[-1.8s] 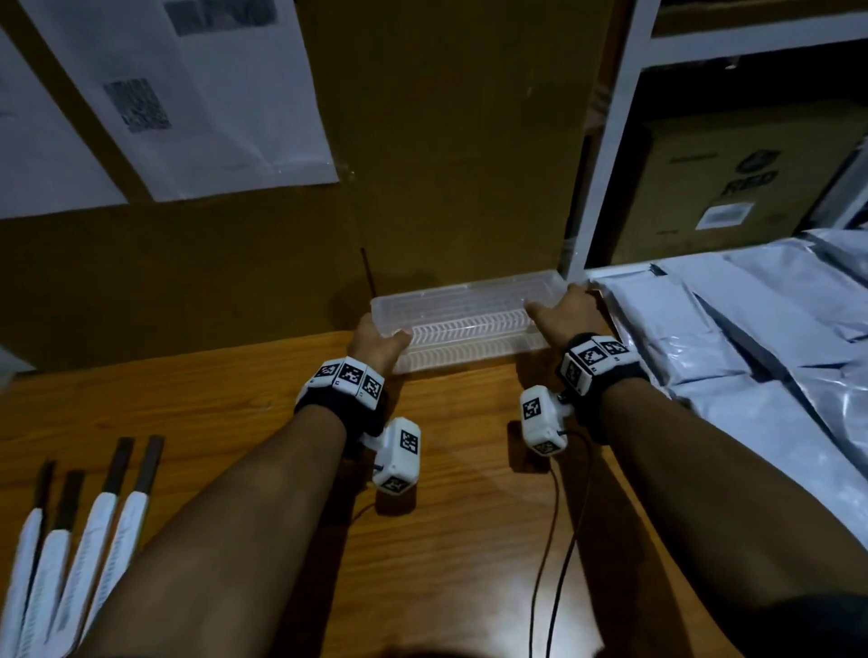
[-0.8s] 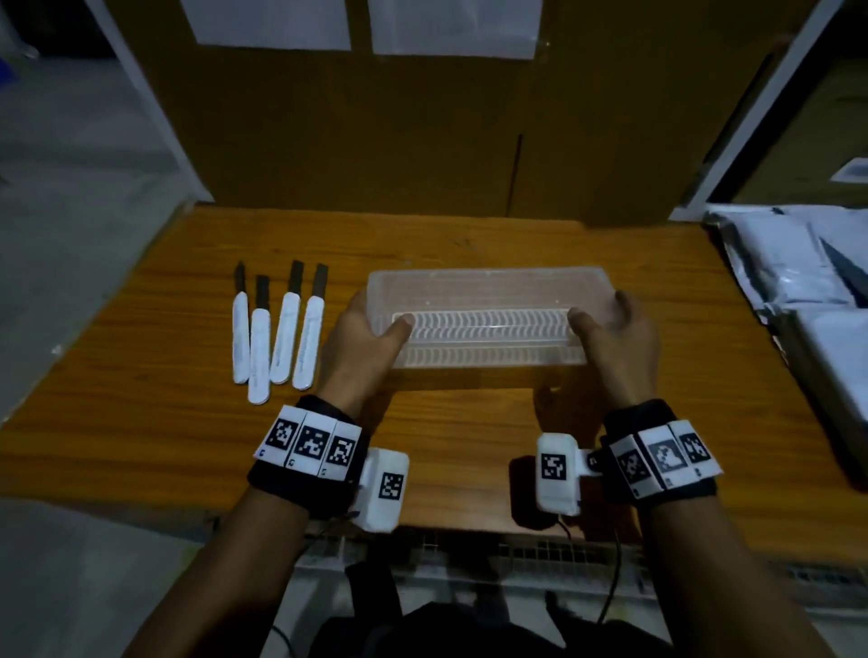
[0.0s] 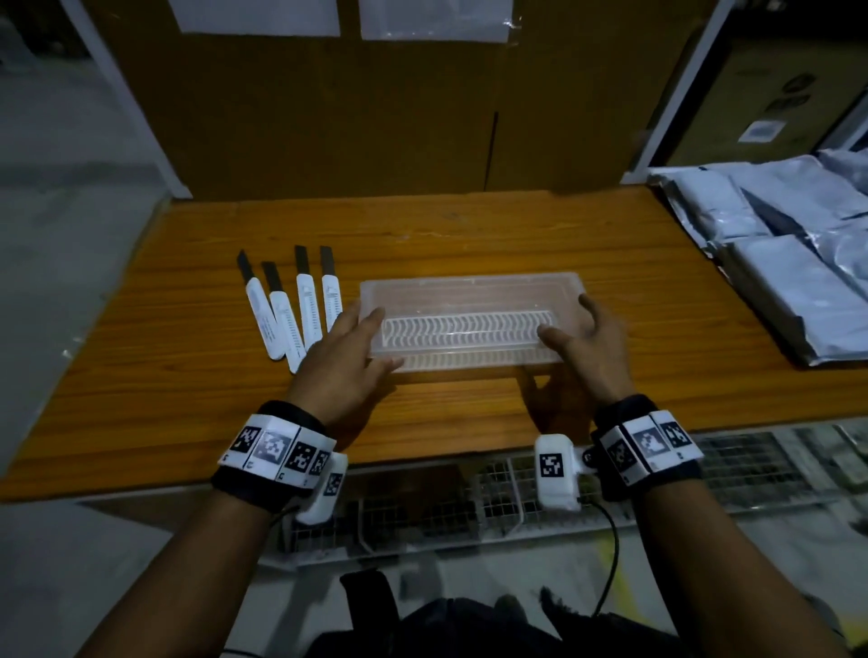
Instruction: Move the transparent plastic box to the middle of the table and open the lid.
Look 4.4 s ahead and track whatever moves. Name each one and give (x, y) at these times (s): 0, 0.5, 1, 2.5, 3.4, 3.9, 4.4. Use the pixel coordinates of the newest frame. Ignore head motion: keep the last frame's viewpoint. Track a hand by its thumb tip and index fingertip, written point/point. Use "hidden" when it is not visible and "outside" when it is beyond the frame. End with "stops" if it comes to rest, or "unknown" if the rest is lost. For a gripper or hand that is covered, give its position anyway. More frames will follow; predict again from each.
transparent plastic box: (472, 324) (473, 281) (501, 285) (554, 267) (558, 250) (544, 256) (529, 278)
transparent plastic lid: (472, 309) (473, 269) (501, 273) (573, 226) (555, 221) (544, 226) hidden
left hand: (400, 353)/(378, 300) (467, 344)/(420, 320) (474, 353)/(491, 305) (605, 219)/(567, 214) (538, 227)/(538, 231) (530, 232)/(536, 210) (590, 221)/(553, 217)
right hand: (533, 324)/(576, 293) (537, 306)/(576, 274) (526, 342)/(528, 308) (502, 299)/(594, 238) (507, 276)/(597, 235) (494, 284)/(585, 239) (484, 297)/(560, 248)

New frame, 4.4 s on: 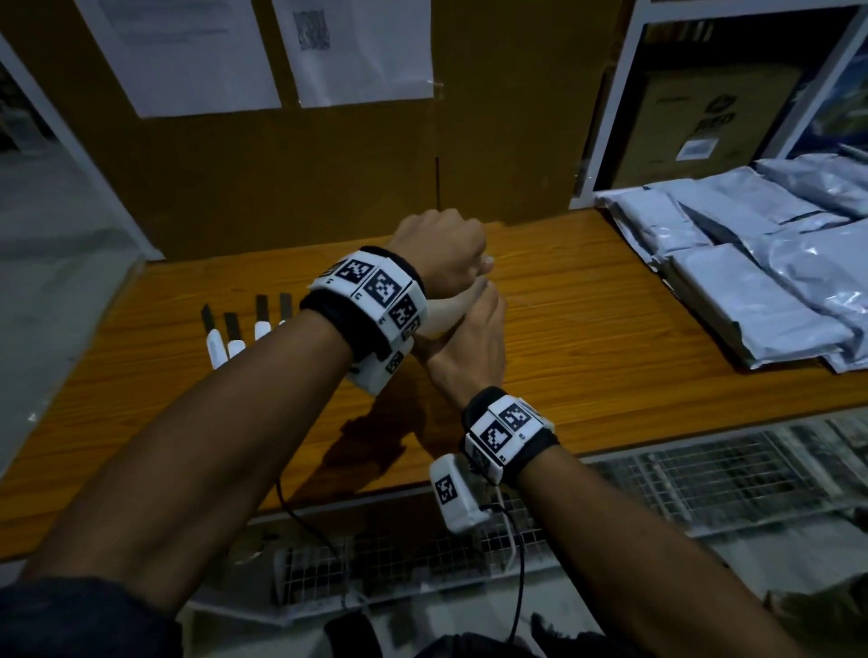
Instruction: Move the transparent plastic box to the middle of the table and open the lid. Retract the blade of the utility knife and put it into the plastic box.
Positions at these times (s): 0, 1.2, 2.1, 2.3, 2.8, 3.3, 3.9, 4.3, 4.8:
transparent plastic box: (452, 309) (437, 329) (421, 308) (434, 301) (443, 296) (441, 294) (493, 272) (501, 261) (505, 261)
transparent plastic lid: hidden (418, 273) (347, 271) (329, 260) (364, 302) (372, 318) (428, 291) (438, 280) (434, 278)
left hand: (496, 252)/(466, 251) (425, 312)/(419, 312) (347, 316)/(349, 290) (329, 290)/(316, 265) (366, 346)/(331, 309) (366, 375)/(374, 375) (428, 342)/(434, 346) (439, 341)/(446, 339) (401, 334)/(386, 329)
right hand: (412, 330)/(483, 278) (438, 335)/(451, 322) (472, 354)/(463, 343) (480, 350)/(474, 337) (477, 331)/(493, 306) (445, 341)/(441, 339) (507, 314)/(501, 306) (516, 300)/(512, 295) (470, 307)/(468, 288)

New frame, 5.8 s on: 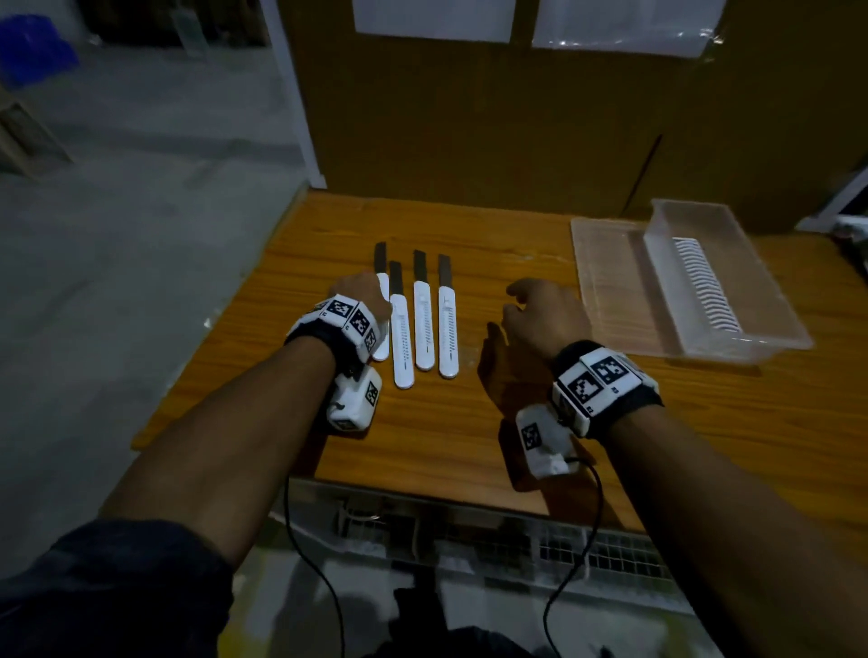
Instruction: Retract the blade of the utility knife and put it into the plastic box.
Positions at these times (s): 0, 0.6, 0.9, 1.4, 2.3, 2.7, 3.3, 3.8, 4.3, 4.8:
white utility knife: (382, 305) (458, 287) (550, 301) (582, 331) (560, 267) (557, 269) (558, 263) (560, 270) (565, 272) (576, 268)
left hand: (390, 304)/(373, 304) (463, 293)/(449, 295) (548, 320)/(536, 312) (602, 347)/(588, 312) (562, 258)/(562, 259) (544, 225)/(549, 231) (556, 238)/(558, 238) (554, 244)/(557, 259) (566, 264)/(572, 263) (579, 266)/(580, 281)
right hand: (505, 304)/(509, 286) (523, 292)/(517, 308) (565, 280)/(550, 305) (609, 299)/(596, 321) (556, 322)/(565, 281) (557, 326)/(570, 278) (561, 318)/(573, 276) (558, 322)/(569, 283) (565, 324)/(577, 285) (573, 315)/(584, 287)

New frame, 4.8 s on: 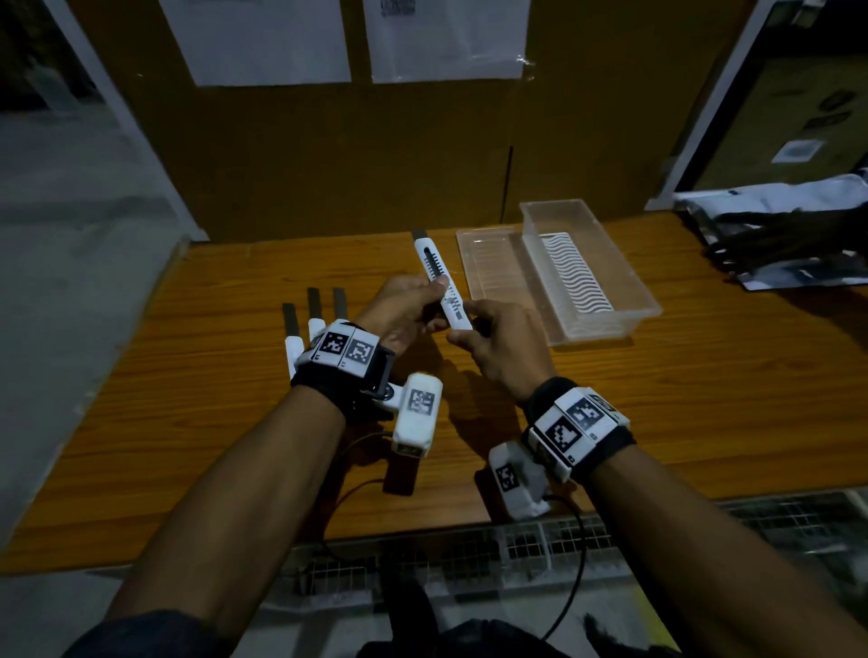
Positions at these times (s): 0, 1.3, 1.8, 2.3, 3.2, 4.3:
white utility knife: (442, 282) (445, 279) (432, 283) (429, 284) (426, 276) (498, 290)
left hand: (447, 280)/(450, 293) (463, 303)/(456, 285) (401, 246)/(415, 248) (399, 249)/(411, 254) (400, 267)/(378, 240) (461, 318)/(444, 287)
right hand: (448, 326)/(456, 298) (449, 331)/(458, 304) (454, 334)/(449, 292) (454, 333)/(448, 296) (489, 296)/(481, 281) (499, 287)/(537, 214)

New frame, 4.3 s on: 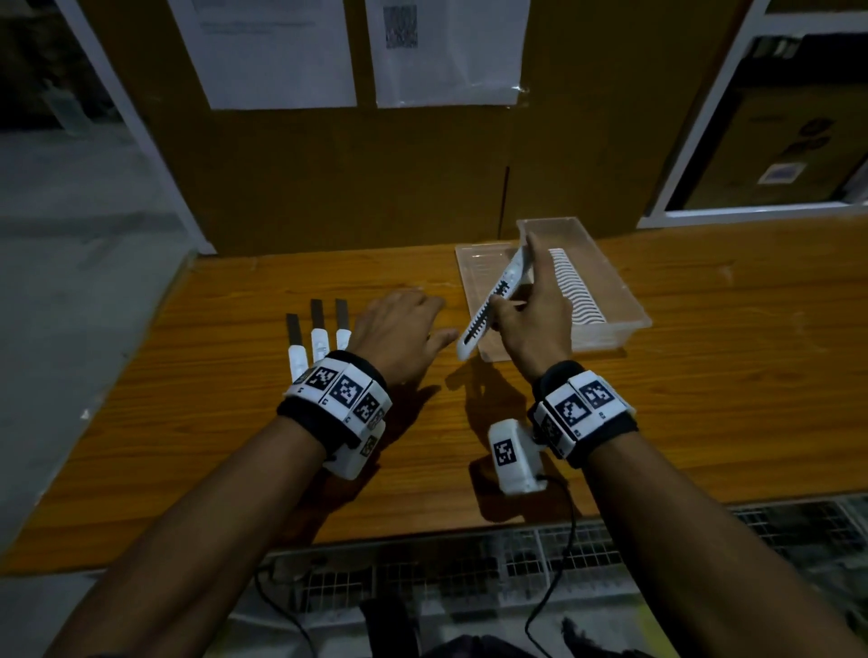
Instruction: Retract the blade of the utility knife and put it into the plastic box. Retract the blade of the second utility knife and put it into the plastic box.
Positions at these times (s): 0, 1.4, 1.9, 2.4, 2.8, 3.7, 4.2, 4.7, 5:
white utility knife: (494, 301) (512, 304) (556, 268) (571, 267) (575, 258) hidden hidden hidden hidden
white utility knife: (297, 360) (297, 360) (297, 360) (297, 360) (297, 360) (297, 360) (297, 360) (178, 371) (169, 369)
left hand: (458, 328)/(443, 298) (461, 305)/(446, 284) (495, 296)/(490, 260) (549, 264)/(556, 257) (552, 261)/(563, 230) (453, 307)/(434, 291) (344, 333)/(323, 347) (300, 352)/(282, 359) (310, 350)/(293, 357)
right hand: (495, 298)/(531, 229) (513, 292)/(533, 237) (591, 275)/(605, 253) (587, 277)/(593, 269) (588, 279)/(597, 274) (557, 271)/(564, 280) (426, 322)/(431, 312) (375, 340)/(389, 326) (384, 341)/(400, 328)

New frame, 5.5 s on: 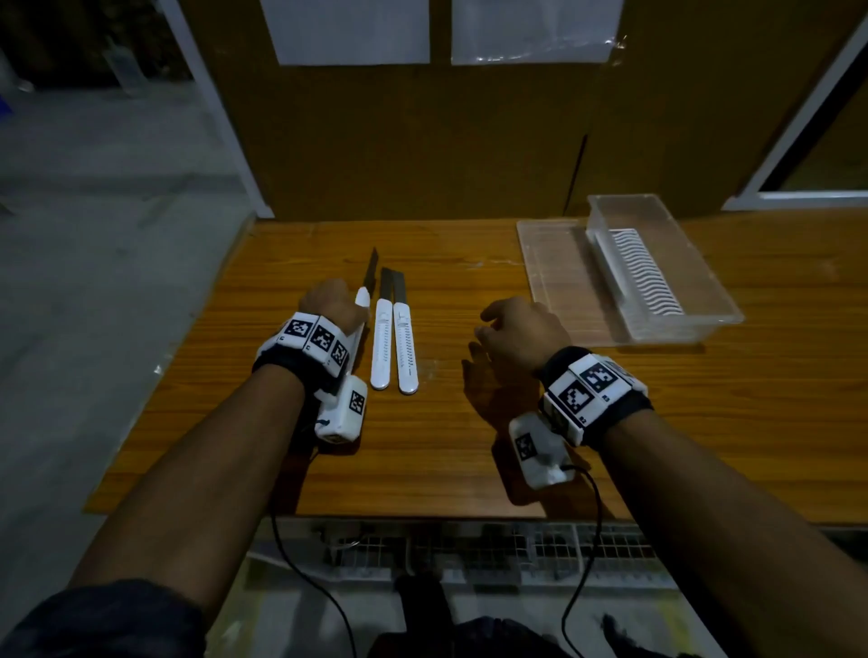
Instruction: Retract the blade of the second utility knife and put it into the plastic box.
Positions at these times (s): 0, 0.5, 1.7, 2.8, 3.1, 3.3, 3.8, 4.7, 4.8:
white utility knife: (359, 312) (472, 292) (521, 287) (530, 290) (526, 297) (525, 297) (526, 294) (534, 290) (535, 290)
left hand: (372, 310)/(350, 316) (470, 261)/(468, 265) (499, 251)/(505, 264) (516, 265)/(522, 274) (514, 275)/(517, 283) (514, 278)/(516, 285) (520, 298)/(524, 284) (529, 288)/(503, 244) (530, 289)/(503, 244)
right hand: (475, 326)/(483, 313) (486, 313)/(489, 290) (512, 348)/(520, 297) (516, 351)/(521, 293) (515, 358)/(519, 302) (514, 357)/(513, 305) (512, 354)/(518, 301) (520, 348)/(527, 294) (517, 349)/(526, 295)

